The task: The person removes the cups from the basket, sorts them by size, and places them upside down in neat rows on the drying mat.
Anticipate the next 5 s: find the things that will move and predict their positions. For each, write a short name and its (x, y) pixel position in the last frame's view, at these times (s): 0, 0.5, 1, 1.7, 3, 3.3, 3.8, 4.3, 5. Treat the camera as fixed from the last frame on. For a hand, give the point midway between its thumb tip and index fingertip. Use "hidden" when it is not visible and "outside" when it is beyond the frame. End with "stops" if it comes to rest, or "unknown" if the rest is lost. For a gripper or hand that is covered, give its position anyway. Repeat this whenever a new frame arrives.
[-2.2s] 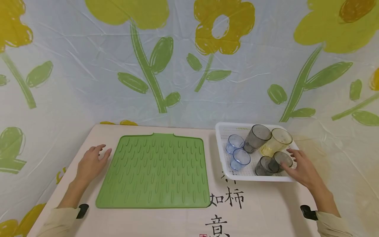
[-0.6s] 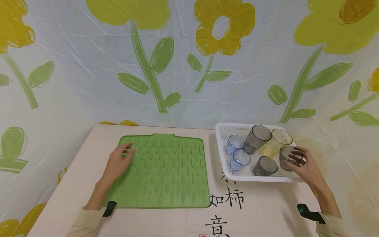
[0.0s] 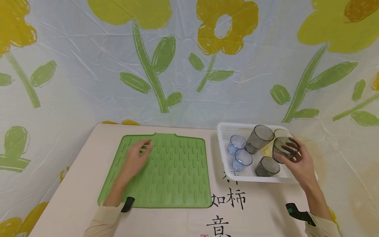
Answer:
small smoky gray cup: (284, 150) (267, 147) (249, 146) (225, 148) (198, 151) (198, 152) (199, 154) (198, 153) (198, 146)
left hand: (153, 144) (169, 146) (182, 146) (198, 147) (204, 148) (199, 147) (194, 157) (194, 159) (161, 151)
right hand: (285, 148) (266, 146) (248, 145) (224, 147) (199, 156) (200, 155) (203, 153) (197, 151) (198, 142)

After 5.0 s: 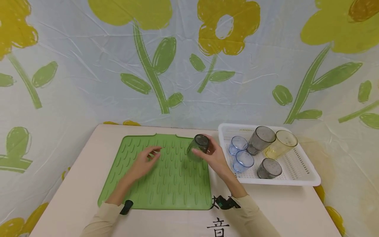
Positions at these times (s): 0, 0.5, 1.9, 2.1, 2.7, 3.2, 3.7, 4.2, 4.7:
small smoky gray cup: (198, 147) (193, 140) (158, 132) (154, 131) (145, 134) (140, 138) (137, 141) stops
left hand: (162, 152) (140, 151) (120, 156) stops
right hand: (198, 143) (193, 137) (157, 129) (155, 128) (144, 131) (139, 135) (134, 138) stops

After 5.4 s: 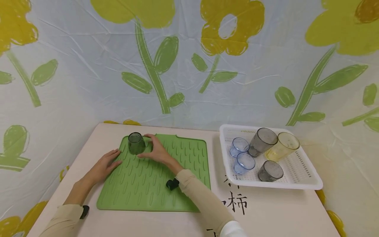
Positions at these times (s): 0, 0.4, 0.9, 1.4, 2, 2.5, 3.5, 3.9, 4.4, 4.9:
right hand: (141, 145) (146, 147) (154, 145) (169, 143) (192, 143) (210, 144) (249, 147) (263, 155) (267, 164) (269, 170)

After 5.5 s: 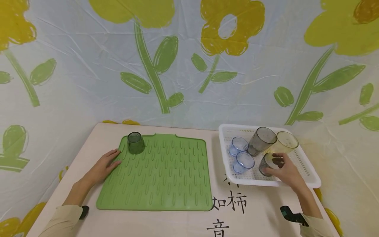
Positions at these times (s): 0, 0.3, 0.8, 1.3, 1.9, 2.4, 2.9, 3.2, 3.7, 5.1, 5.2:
small smoky gray cup: (271, 165) (275, 162) (273, 157) (267, 149) (251, 142) (238, 141) (224, 140) (216, 140) (203, 142) (181, 151) (181, 151)
right hand: (270, 163) (274, 160) (272, 154) (265, 146) (248, 140) (237, 138) (223, 137) (214, 138) (201, 140) (180, 151) (180, 151)

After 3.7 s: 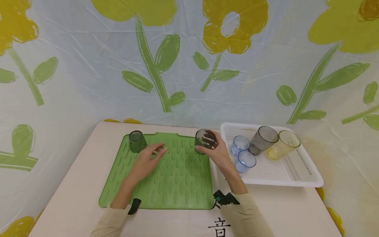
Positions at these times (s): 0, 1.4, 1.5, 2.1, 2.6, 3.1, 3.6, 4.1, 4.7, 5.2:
small smoky gray cup: (205, 142) (183, 149) (183, 149) (179, 150) (181, 150) (184, 149) (182, 149) (182, 146) (180, 140) (177, 138)
left hand: (166, 149) (186, 145) (186, 146) (184, 146) (181, 146) (179, 151) (178, 154) (171, 153) (151, 153) (137, 155)
right hand: (202, 139) (182, 150) (182, 150) (180, 154) (183, 153) (186, 149) (181, 146) (182, 143) (179, 138) (176, 134)

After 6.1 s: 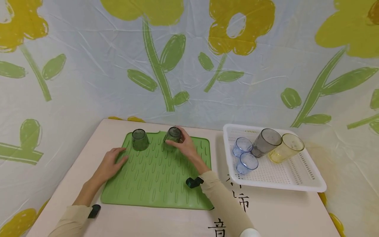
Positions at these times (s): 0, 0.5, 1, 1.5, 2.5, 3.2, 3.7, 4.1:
small smoky gray cup: (172, 138) (169, 139) (163, 140) (160, 140) stops
right hand: (171, 134) (166, 137) (160, 138) (157, 138) (163, 139) (150, 132) (136, 131) (131, 133)

